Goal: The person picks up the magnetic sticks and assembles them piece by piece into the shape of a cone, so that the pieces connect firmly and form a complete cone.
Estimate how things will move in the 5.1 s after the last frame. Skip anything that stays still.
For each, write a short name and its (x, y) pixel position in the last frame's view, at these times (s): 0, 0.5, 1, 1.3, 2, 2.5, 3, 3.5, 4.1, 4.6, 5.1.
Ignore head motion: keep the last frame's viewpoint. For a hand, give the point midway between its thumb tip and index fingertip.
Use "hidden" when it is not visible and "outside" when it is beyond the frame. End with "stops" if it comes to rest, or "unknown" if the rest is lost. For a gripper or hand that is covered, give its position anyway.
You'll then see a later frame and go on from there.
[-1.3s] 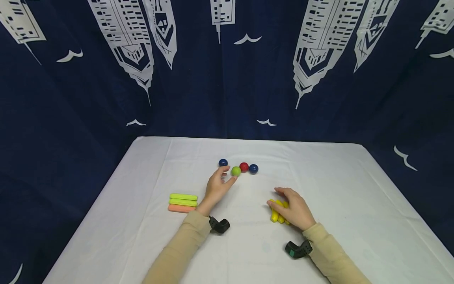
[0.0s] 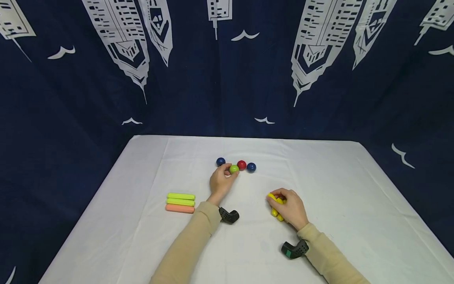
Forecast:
green magnetic ball: (234, 169) (234, 174) (235, 184) (236, 195) (242, 203) (244, 204) (245, 204) (245, 204) (247, 204) (246, 211) (243, 216)
curved yellow magnetic stick: (275, 204) (275, 203) (268, 206) (257, 218) (255, 220) (254, 220) (249, 220) (248, 222) (243, 221) (234, 216) (230, 212)
left hand: (240, 168) (240, 174) (240, 182) (241, 193) (247, 201) (249, 203) (248, 203) (247, 210) (243, 222) (232, 212) (233, 205)
right hand: (274, 197) (274, 194) (267, 198) (256, 211) (255, 212) (254, 211) (255, 207) (251, 201) (252, 202) (251, 210) (249, 216)

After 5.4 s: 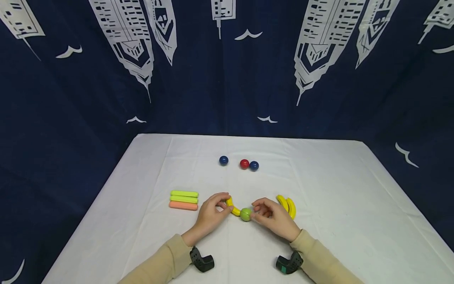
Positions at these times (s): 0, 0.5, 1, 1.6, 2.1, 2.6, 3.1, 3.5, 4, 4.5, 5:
green magnetic ball: (245, 215) (246, 215) (246, 215) (246, 215) (246, 216) (248, 218) (248, 219) (249, 219) (248, 219) (251, 219) (256, 208)
curved yellow magnetic stick: (233, 209) (233, 209) (233, 209) (233, 209) (233, 209) (234, 210) (235, 212) (235, 212) (235, 211) (236, 215) (242, 217)
curved yellow magnetic stick: (284, 204) (284, 204) (286, 207) (284, 205) (274, 206) (266, 211) (263, 212) (262, 212) (262, 211) (261, 206) (253, 194)
left hand: (237, 202) (237, 202) (237, 202) (237, 202) (237, 203) (238, 205) (239, 206) (239, 207) (239, 208) (240, 211) (242, 215)
right hand: (256, 210) (282, 196) (285, 197) (284, 196) (275, 197) (269, 201) (267, 202) (267, 200) (268, 200) (266, 199) (262, 206)

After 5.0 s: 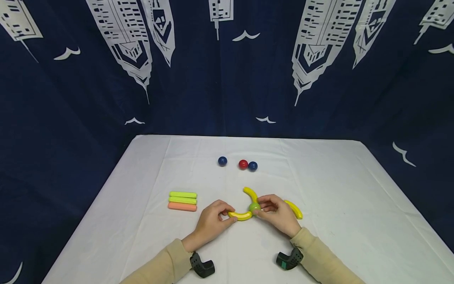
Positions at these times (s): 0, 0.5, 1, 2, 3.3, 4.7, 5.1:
blue magnetic ball: (223, 161) (223, 161) (223, 161) (223, 161) (228, 190) (233, 191) (233, 190)
left hand: (241, 215) (243, 217) (238, 202) (231, 158) (236, 188) (237, 192) (244, 215)

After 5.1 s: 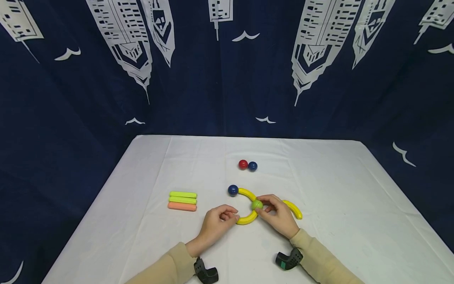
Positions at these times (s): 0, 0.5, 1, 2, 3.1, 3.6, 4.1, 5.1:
green magnetic ball: (257, 206) (254, 210) (251, 221) (240, 219) (227, 207) stops
blue magnetic ball: (233, 190) (236, 189) (248, 192) (259, 200) (254, 220) (251, 224) stops
curved yellow magnetic stick: (248, 220) (244, 220) (236, 220) (229, 208) (236, 194) stops
curved yellow magnetic stick: (248, 193) (249, 195) (256, 205) (254, 218) (237, 222) stops
curved yellow magnetic stick: (294, 208) (294, 208) (294, 208) (294, 208) (294, 208) (294, 208) (293, 208) (275, 206)
left hand: (243, 215) (244, 218) (238, 213) (238, 210) (236, 203) stops
right hand: (261, 205) (259, 208) (259, 207) (262, 209) (254, 220) (264, 208) (291, 202) (276, 202)

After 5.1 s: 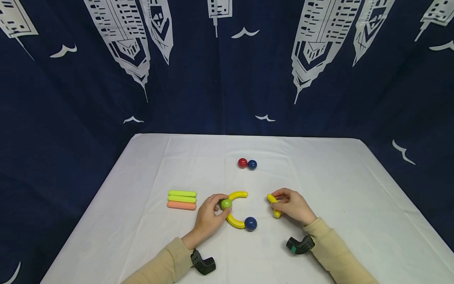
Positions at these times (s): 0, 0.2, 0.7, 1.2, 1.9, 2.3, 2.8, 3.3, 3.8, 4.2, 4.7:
green magnetic ball: (226, 205) (226, 205) (227, 206) (230, 209) (231, 211) (231, 213) (232, 214) (232, 214) (233, 217) stops
blue magnetic ball: (250, 224) (251, 224) (252, 225) (256, 227) (260, 225) (263, 221) stops
curved yellow magnetic stick: (234, 222) (235, 222) (236, 224) (239, 226) (243, 227) (246, 227) stops
curved yellow magnetic stick: (275, 204) (269, 205) (263, 209) (261, 209) (261, 207) (258, 204) stops
left hand: (235, 203) (235, 203) (236, 204) (239, 208) (241, 211) (242, 213) (242, 214) (242, 209) (239, 162) (243, 158) (250, 162)
right hand: (276, 201) (271, 202) (264, 204) (262, 206) (264, 204) (263, 204) (261, 217) (263, 207) (262, 200) stops

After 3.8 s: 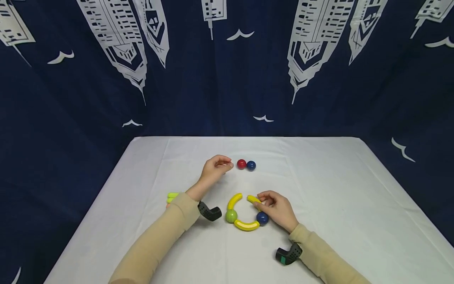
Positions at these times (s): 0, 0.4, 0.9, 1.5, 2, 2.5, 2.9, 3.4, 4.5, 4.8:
red magnetic ball: (241, 164) (241, 164) (241, 164) (240, 166) (243, 174) (243, 193) (244, 195) stops
left hand: (237, 163) (242, 159) (248, 163) (247, 167) (249, 174) (249, 191) (250, 193) (251, 195) (242, 203) (242, 204)

